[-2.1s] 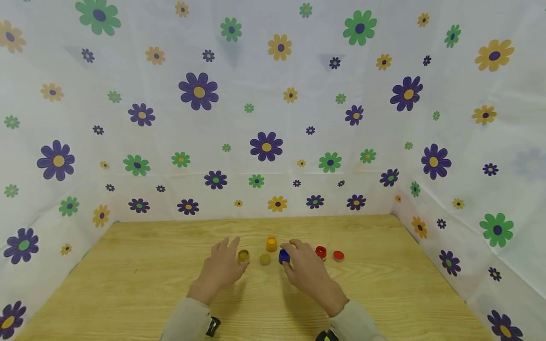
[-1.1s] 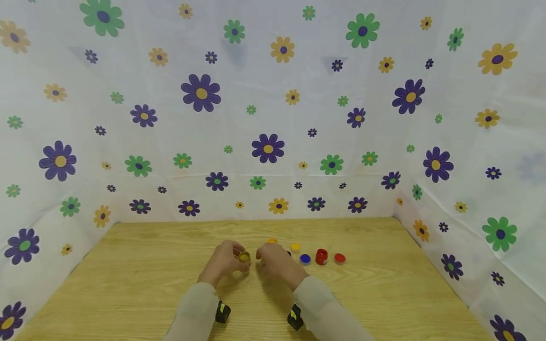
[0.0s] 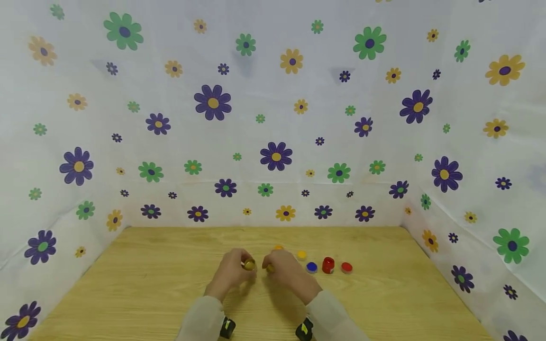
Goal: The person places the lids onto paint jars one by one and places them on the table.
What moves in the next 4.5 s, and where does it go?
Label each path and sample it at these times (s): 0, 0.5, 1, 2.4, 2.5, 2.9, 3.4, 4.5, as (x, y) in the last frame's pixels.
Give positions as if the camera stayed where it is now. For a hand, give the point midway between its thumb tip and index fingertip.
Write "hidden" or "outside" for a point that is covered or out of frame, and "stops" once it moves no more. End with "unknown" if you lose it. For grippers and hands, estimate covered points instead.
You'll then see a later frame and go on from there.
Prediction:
ochre-gold paint jar: (249, 265) (257, 266) (261, 267) (267, 272) (267, 274) (268, 279) (269, 288) (271, 289)
ochre-gold jar lid: (270, 268) (280, 265) (286, 262) (275, 266) (275, 268) (276, 275) (275, 285) (276, 285)
left hand: (247, 261) (254, 265) (258, 265) (266, 271) (268, 273) (269, 280) (269, 290) (270, 289)
right hand: (258, 263) (265, 264) (271, 260) (263, 266) (264, 267) (266, 273) (264, 281) (265, 282)

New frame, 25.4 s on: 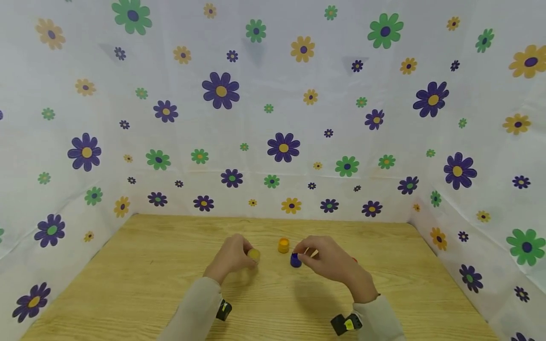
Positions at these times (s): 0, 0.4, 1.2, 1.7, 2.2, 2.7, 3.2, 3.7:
blue paint jar: (296, 260) (296, 260) (296, 260) (298, 258) (299, 259) (284, 258) (273, 268) (273, 270)
left hand: (250, 256) (243, 252) (278, 249) (289, 255) (291, 257) (277, 256) (268, 267) (267, 269)
right hand: (286, 251) (289, 251) (294, 245) (295, 244) (297, 244) (298, 247) (298, 253) (297, 256)

